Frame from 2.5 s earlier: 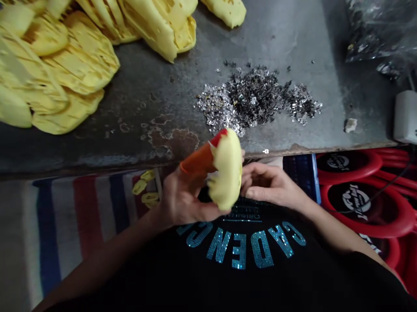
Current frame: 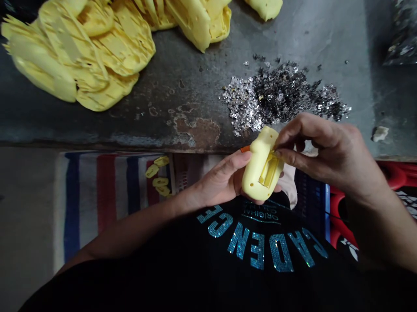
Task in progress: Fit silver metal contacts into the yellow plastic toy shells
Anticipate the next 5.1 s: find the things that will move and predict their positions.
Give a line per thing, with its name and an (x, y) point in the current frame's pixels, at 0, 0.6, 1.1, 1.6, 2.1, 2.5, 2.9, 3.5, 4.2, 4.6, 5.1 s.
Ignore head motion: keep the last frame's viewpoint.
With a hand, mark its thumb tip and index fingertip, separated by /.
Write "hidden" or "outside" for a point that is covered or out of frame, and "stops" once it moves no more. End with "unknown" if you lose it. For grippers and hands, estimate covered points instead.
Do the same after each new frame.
yellow plastic toy shell: (263, 164) (260, 162) (262, 161) (258, 158) (199, 131) (214, 134) (234, 140) (244, 141) (249, 145) (257, 150) (258, 157)
small silver metal contact: (273, 152) (280, 145) hidden hidden hidden hidden hidden hidden hidden hidden hidden
small silver metal contact: hidden hidden hidden hidden hidden hidden hidden hidden hidden (296, 132) (273, 148)
left hand: (250, 150)/(276, 148) (247, 144)/(274, 150) (257, 164)/(265, 150) (248, 165)/(253, 155) (183, 126)/(208, 113) (198, 129)/(218, 114) (218, 133)/(242, 123) (231, 133)/(253, 129) (241, 141)/(257, 133) (248, 141)/(264, 137) (249, 143)/(268, 153)
right hand: (279, 150)/(283, 151) (285, 146)/(284, 149) (266, 159)/(266, 130) (261, 160)/(264, 129) (266, 137)/(260, 133) (282, 136)/(277, 135) (273, 122)/(271, 125) (278, 125)/(274, 127) (306, 135)/(298, 132) (297, 135)/(293, 136) (276, 152)/(275, 152)

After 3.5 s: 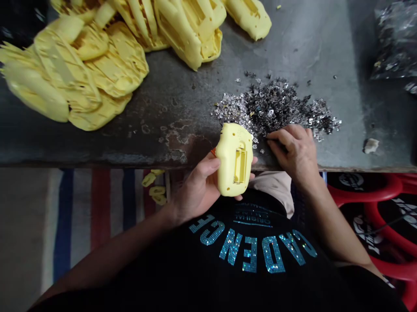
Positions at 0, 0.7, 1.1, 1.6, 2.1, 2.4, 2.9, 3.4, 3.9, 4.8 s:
yellow plastic toy shell: (235, 159) (240, 163) (248, 167) (248, 177) (249, 180) (249, 179) (252, 179) (251, 168) (119, 208) hidden
yellow plastic toy shell: (113, 74) (113, 74) (113, 74) (113, 74) (113, 74) (113, 74) (113, 74) (113, 74) (113, 74) (196, 134)
small silver metal contact: hidden hidden (288, 146) (262, 168) (260, 170) (262, 169) hidden hidden hidden hidden
left hand: (220, 154)/(245, 145) (230, 162)/(249, 149) (236, 162)/(256, 152) (237, 166)/(258, 170) (240, 166)/(271, 166) (239, 164)/(272, 163) (248, 191)/(254, 157) (240, 202)/(244, 172) (127, 208)/(102, 197) (172, 126)/(194, 122)
right hand: (270, 138)/(267, 140) (298, 148)/(291, 145) (289, 148)/(286, 149) (266, 171)/(265, 172) (265, 175)/(264, 181) (270, 178)/(257, 178) (254, 177)/(255, 144) (253, 174)/(257, 143) (241, 160)/(235, 143) (257, 181)/(264, 136)

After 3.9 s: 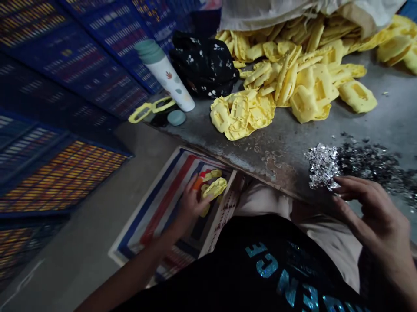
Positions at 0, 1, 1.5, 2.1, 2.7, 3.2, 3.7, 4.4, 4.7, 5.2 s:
yellow plastic toy shell: (261, 113) (326, 168) (343, 209) (349, 205) (343, 221) (341, 203) (344, 207) (356, 218) (354, 224) (342, 223)
small silver metal contact: hidden hidden hidden hidden hidden hidden hidden (394, 223) (401, 229) (385, 223)
left hand: (220, 192)/(210, 177) (318, 159)/(311, 158) (330, 197)/(327, 203) (329, 176)/(336, 193) (347, 201)/(363, 230) (333, 187)/(346, 198) (335, 186)/(350, 206) (347, 199)/(362, 212) (346, 204)/(359, 214) (337, 202)/(354, 212)
right hand: (331, 199)/(332, 182) (351, 225)/(371, 188) (344, 242)/(343, 219) (368, 229)/(356, 203) (364, 223)/(357, 197) (396, 209)/(389, 204) (386, 213)/(384, 210) (398, 228)/(396, 223) (395, 232)/(403, 230) (387, 231)/(397, 231)

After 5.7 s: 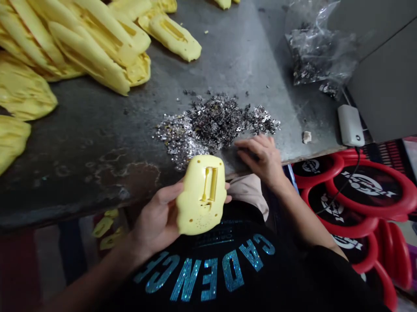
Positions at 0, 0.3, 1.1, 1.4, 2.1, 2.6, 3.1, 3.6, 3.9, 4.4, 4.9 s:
yellow plastic toy shell: (202, 195) (211, 187) (211, 189) (212, 196) (216, 201) (215, 201) (213, 201) (213, 203) (212, 203) (215, 206) (226, 212)
small silver metal contact: hidden hidden (248, 158) (229, 166) (226, 174) (221, 173) hidden hidden hidden hidden hidden
left hand: (182, 181)/(215, 175) (194, 174)/(224, 170) (197, 171)/(230, 174) (194, 177)/(228, 171) (199, 181)/(234, 167) (193, 182)/(234, 163) (196, 187)/(227, 163) (198, 192)/(223, 162) (197, 190)/(228, 162) (209, 197)/(223, 168) (229, 244)/(227, 181)
right hand: (241, 149)/(236, 146) (269, 141)/(269, 139) (251, 163)/(250, 161) (234, 170)/(229, 170) (233, 178)/(221, 180) (234, 176)/(214, 175) (227, 183)/(218, 169) (226, 187)/(222, 170) (225, 186)/(223, 170) (215, 194)/(219, 175) (236, 193)/(233, 177)

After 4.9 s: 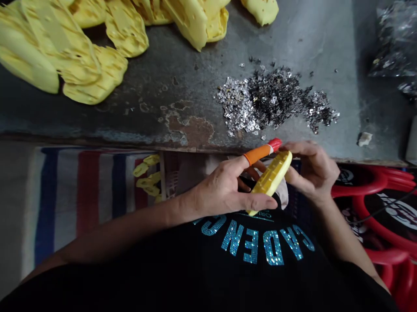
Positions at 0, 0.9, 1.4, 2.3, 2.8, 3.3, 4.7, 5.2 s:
yellow plastic toy shell: (270, 182) (278, 185) (256, 184) (234, 142) (253, 160) (255, 163) (262, 165) (240, 161)
left hand: (273, 208)/(276, 155) (281, 219)/(292, 175) (240, 204)/(269, 153) (220, 140)/(243, 125) (239, 148)/(269, 147) (242, 149)/(272, 153) (252, 156)/(269, 149) (233, 164)/(236, 135)
right hand: (280, 169)/(285, 152) (286, 183)/(296, 168) (269, 168)/(272, 159) (268, 134)/(269, 141) (266, 148)/(272, 154) (265, 150)/(269, 154) (270, 158)/(269, 132) (251, 159)/(257, 134)

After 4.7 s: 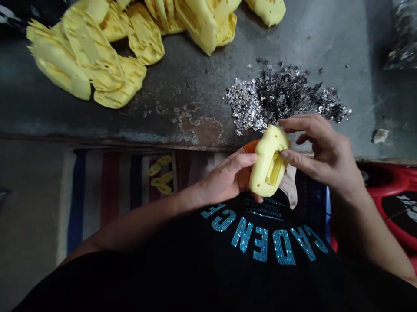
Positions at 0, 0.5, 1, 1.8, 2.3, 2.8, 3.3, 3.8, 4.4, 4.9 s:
yellow plastic toy shell: (269, 161) (247, 159) (277, 159) (240, 141) (234, 142) (255, 159) (260, 162) (258, 161) (268, 154) (149, 167)
left hand: (259, 153)/(276, 146) (241, 161)/(243, 134) unknown
right hand: (277, 155)/(276, 129) (258, 156)/(264, 131) (277, 159)/(279, 131) (318, 128)/(318, 127) (282, 126)/(281, 126) (277, 156)/(277, 153) (277, 160)/(266, 159) (281, 156)/(270, 153) (269, 157)/(277, 120) (218, 64)/(218, 39)

